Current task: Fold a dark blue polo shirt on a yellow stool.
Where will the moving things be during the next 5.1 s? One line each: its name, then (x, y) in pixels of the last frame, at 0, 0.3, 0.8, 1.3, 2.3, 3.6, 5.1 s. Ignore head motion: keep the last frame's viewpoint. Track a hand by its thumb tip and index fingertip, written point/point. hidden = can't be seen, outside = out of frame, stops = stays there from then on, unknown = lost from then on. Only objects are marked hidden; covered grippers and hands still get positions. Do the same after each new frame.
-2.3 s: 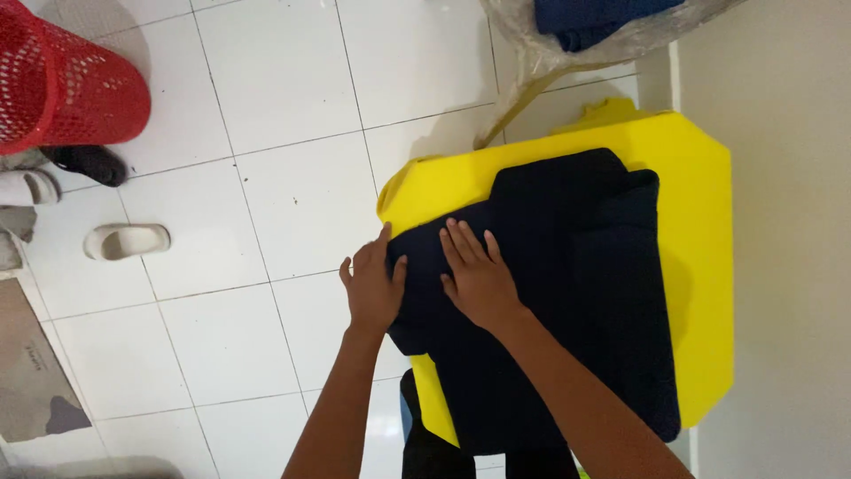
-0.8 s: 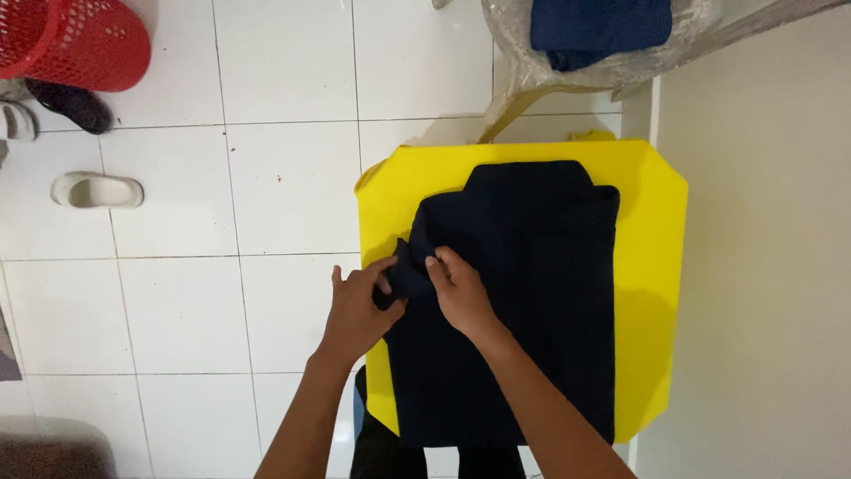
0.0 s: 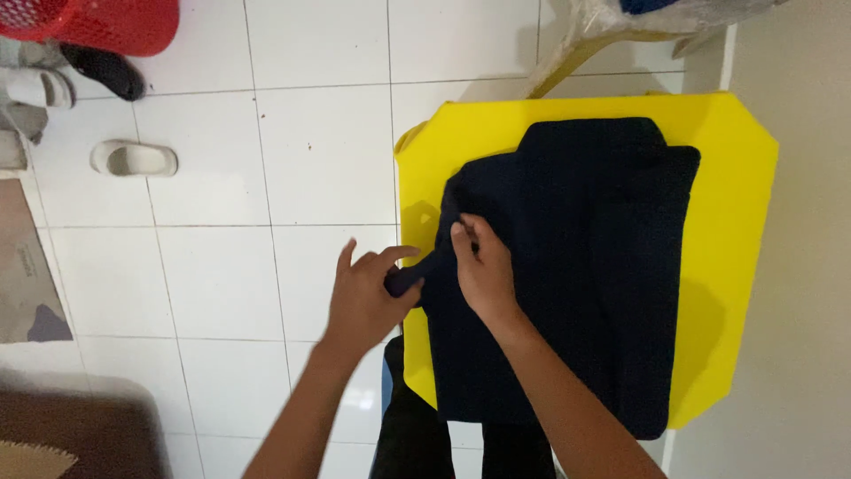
dark blue polo shirt: (556, 279) (532, 290) (543, 293) (554, 296) (557, 298) (547, 291) (568, 294)
left hand: (421, 292)/(419, 262) (438, 306)/(429, 260) (422, 193)/(442, 196) (440, 207)/(439, 197) (451, 223)/(436, 185) (448, 204)/(457, 193) (473, 209)/(472, 185)
right hand: (456, 227)/(462, 218) (427, 272)/(427, 262) (434, 274)/(441, 256) (541, 264)/(544, 238) (562, 266)/(555, 234) (469, 217)/(465, 205) (552, 227)/(582, 204)

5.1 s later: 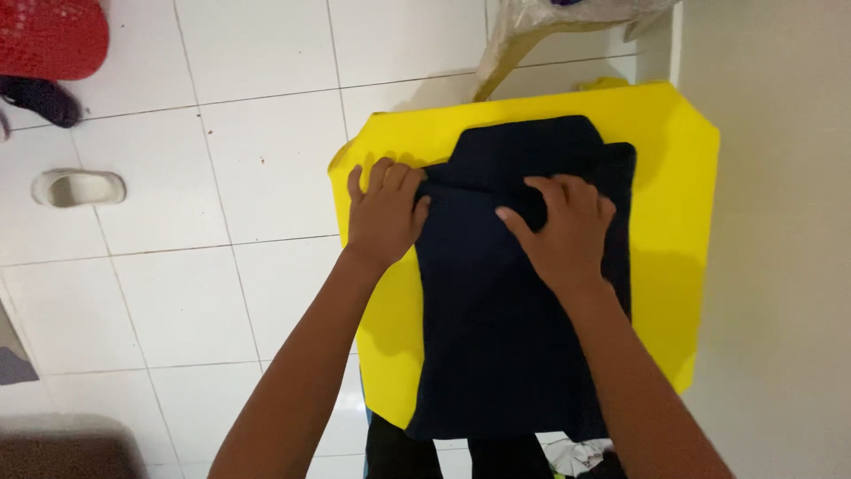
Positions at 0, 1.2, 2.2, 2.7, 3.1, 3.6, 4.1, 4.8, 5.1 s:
dark blue polo shirt: (524, 279) (502, 267) (493, 239) (495, 268) (499, 255) (480, 252) (471, 242) (473, 250) (476, 253)
left hand: (425, 203)/(422, 178) (411, 314)/(381, 282) (390, 374)/(381, 371) (434, 436)/(420, 431) (437, 437)/(429, 421) (419, 366)/(403, 340) (426, 371)/(402, 325) (431, 377)/(405, 321) (421, 359)/(404, 329)
right hand: (503, 215)/(530, 190) (437, 334)/(421, 305) (420, 325)/(406, 324) (442, 364)/(429, 373) (452, 383)/(429, 382) (450, 338)/(439, 299) (453, 339)/(432, 298) (458, 344)/(431, 311) (461, 363)/(434, 318)

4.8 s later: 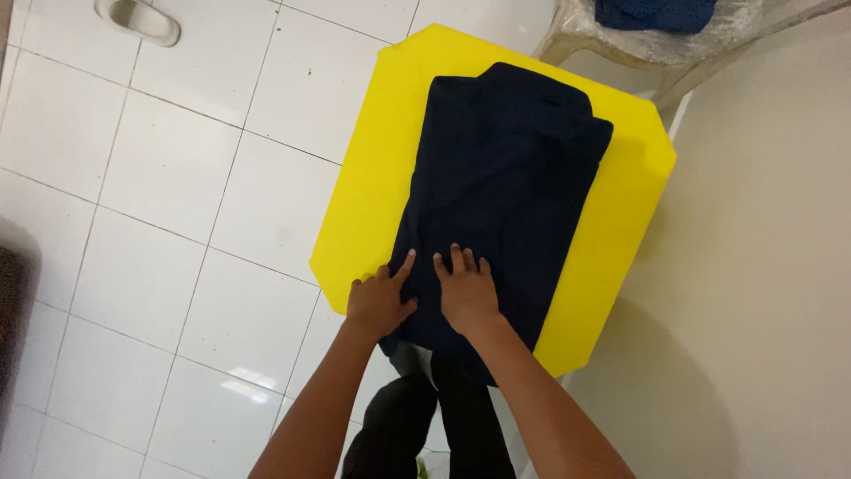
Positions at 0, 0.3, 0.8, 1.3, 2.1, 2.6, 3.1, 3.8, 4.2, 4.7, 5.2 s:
dark blue polo shirt: (495, 217) (496, 220) (492, 201) (491, 198) (485, 195) (483, 186) (492, 211) (503, 223) (502, 221) (493, 216) (489, 213)
left hand: (414, 306)/(412, 251) (415, 286)/(409, 256) (415, 227)/(414, 197) (416, 223)/(414, 197) (432, 116)/(422, 92) (453, 86)/(445, 45) (459, 132)/(454, 88) (535, 262)/(543, 223) (517, 224)/(525, 212) (449, 207)/(451, 191) (445, 207)/(433, 203)
right hand: (448, 289)/(437, 252) (444, 306)/(437, 259) (463, 218)/(456, 189) (492, 227)/(488, 211) (470, 128)/(477, 116) (483, 129)/(499, 93) (504, 179)/(538, 143) (564, 250)/(579, 221) (557, 246)/(569, 215) (501, 176)/(505, 138) (477, 153)/(479, 144)

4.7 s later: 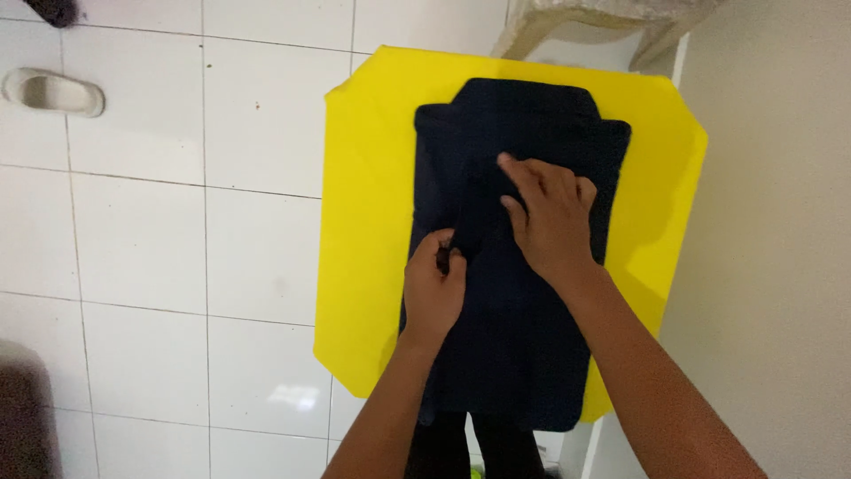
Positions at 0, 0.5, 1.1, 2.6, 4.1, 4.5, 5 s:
dark blue polo shirt: (509, 250) (502, 245) (502, 233) (541, 261) (543, 230) (547, 233) (547, 243)
left hand: (456, 251)/(454, 232) (450, 250)/(435, 249) (456, 261)/(440, 221) (456, 398)/(450, 383) (440, 372)/(427, 370) (444, 378)/(417, 375) (489, 385)/(481, 387)
right hand: (507, 203)/(502, 161) (471, 181)/(470, 171) (447, 227)/(463, 179) (470, 347)/(459, 341) (474, 355)/(466, 329) (486, 389)/(481, 354) (504, 364)/(501, 335)

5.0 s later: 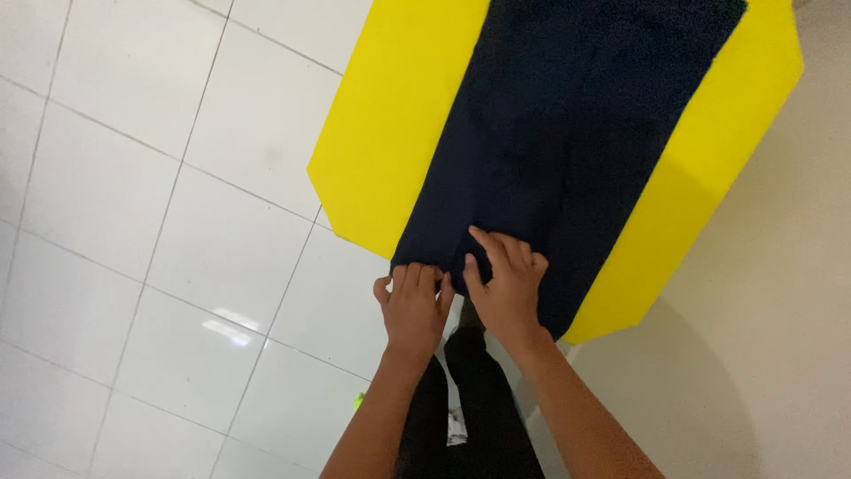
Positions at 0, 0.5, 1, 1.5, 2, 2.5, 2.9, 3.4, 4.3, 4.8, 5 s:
dark blue polo shirt: (556, 140) (552, 147) (570, 135) (569, 138) (565, 123) (565, 123) (569, 130) (572, 125) (561, 87) (551, 106) (551, 103)
left hand: (448, 278)/(438, 278) (527, 311)/(511, 301) (534, 296)/(523, 295) (547, 304)/(537, 273) (556, 275)/(564, 235) (553, 273)/(560, 233) (554, 273)/(560, 232) (514, 262)/(506, 220) (509, 188)/(508, 124) (509, 182)/(513, 113) (506, 182)/(510, 114)
right hand: (469, 260)/(474, 229) (549, 285)/(527, 265) (569, 254)/(557, 246) (573, 280)/(601, 246) (577, 296)/(594, 264) (580, 294)/(610, 273) (590, 299)/(604, 281) (560, 284)/(589, 255) (540, 189)/(589, 141) (538, 184)/(577, 135) (539, 182)/(580, 135)

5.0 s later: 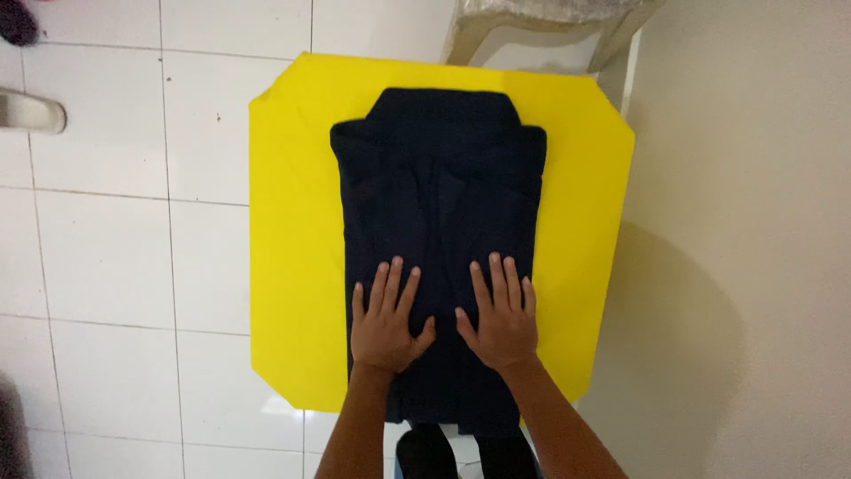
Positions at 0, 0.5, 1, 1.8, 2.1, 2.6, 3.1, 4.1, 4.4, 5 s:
dark blue polo shirt: (440, 255) (438, 254) (437, 251) (440, 265) (440, 265) (412, 265) (413, 264) (445, 265) (449, 261) (454, 265)
left hand: (431, 318)/(415, 268) (430, 314)/(414, 265) (431, 315)/(413, 266) (436, 308)/(416, 260) (399, 269)/(392, 245) (373, 196)/(372, 159) (380, 191)/(380, 163) (472, 192)/(460, 182) (483, 214)/(482, 181) (493, 260)/(491, 215)
right hand: (459, 310)/(475, 266) (459, 307)/(475, 262) (459, 304)/(474, 259) (460, 300)/(475, 255) (456, 278)/(460, 247) (404, 184)/(404, 172) (430, 181)/(423, 167) (512, 184)/(520, 174) (533, 217)/(553, 206) (524, 270)/(526, 264)

